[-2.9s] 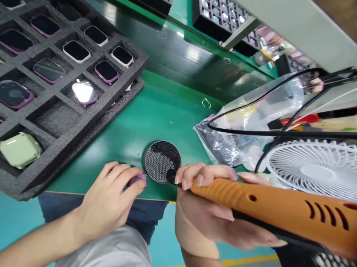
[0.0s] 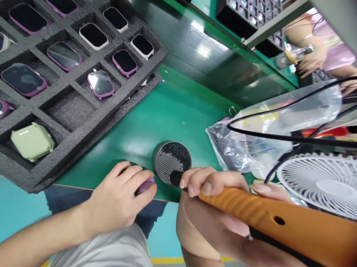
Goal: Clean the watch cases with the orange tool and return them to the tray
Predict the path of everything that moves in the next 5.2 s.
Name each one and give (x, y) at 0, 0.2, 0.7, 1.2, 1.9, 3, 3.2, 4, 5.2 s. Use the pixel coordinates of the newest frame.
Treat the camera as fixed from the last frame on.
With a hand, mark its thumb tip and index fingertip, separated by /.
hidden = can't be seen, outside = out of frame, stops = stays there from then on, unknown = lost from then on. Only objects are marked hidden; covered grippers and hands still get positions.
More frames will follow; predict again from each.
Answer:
orange electric screwdriver: (273, 221) (273, 220) (258, 241) (251, 238) (244, 231) (249, 229) (250, 227) (257, 217) (222, 221)
left hand: (143, 191)/(153, 187) (143, 191)/(153, 186) (144, 192)/(155, 184) (148, 192)/(155, 180) (151, 196)/(156, 187) (154, 198)/(155, 186) (151, 201)/(155, 188) (147, 193)/(153, 185) (148, 190)/(153, 186)

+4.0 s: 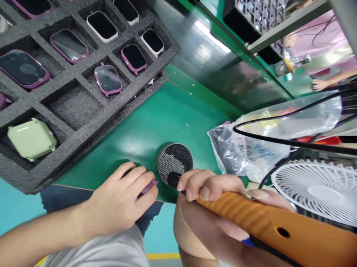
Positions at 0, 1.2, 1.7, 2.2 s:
orange electric screwdriver: (273, 228) (234, 231) (280, 259) (288, 229)

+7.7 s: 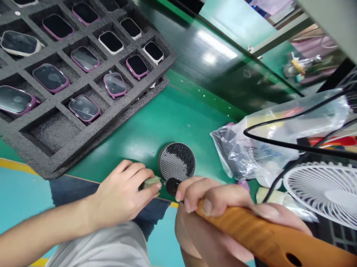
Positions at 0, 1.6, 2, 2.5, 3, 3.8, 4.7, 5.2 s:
orange electric screwdriver: (268, 239) (304, 229) (291, 220) (317, 252) (278, 245) (248, 223) (292, 229) (284, 217)
left hand: (155, 190)/(159, 185) (138, 190)/(159, 181) (143, 190)/(155, 180) (147, 191)/(158, 182) (151, 190)/(157, 184) (152, 190)/(157, 183) (146, 192)/(157, 183) (153, 187)/(155, 178)
right hand: (278, 253)/(260, 213) outside/(283, 197) outside/(265, 190) unknown

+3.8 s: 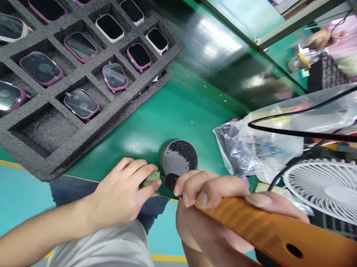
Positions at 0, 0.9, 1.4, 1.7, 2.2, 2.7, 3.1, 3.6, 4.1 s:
orange electric screwdriver: (268, 233) (321, 242) (308, 227) (307, 229) (287, 253) (263, 236) (249, 229) (298, 238) (310, 226)
left hand: (155, 189)/(160, 181) (148, 191)/(160, 181) (155, 186)/(157, 177) (156, 186)/(158, 178) (153, 190)/(159, 184) (152, 188)/(159, 183) (154, 189)/(157, 185) (149, 187)/(160, 183) (148, 185)/(159, 181)

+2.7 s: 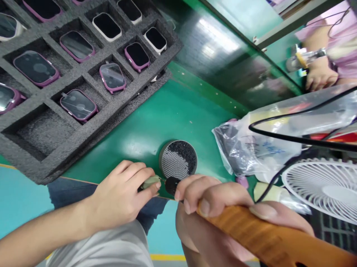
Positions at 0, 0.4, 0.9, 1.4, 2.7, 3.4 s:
orange electric screwdriver: (262, 239) (248, 232) (298, 241) (309, 228) (260, 230) (255, 239)
right hand: (261, 229)/(259, 212) (263, 247)/(244, 211) unknown

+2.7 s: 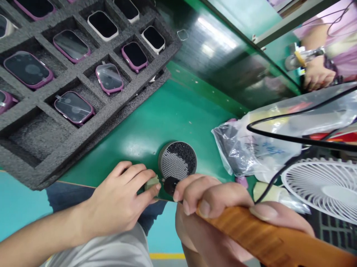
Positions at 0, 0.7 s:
orange electric screwdriver: (262, 239) (258, 250)

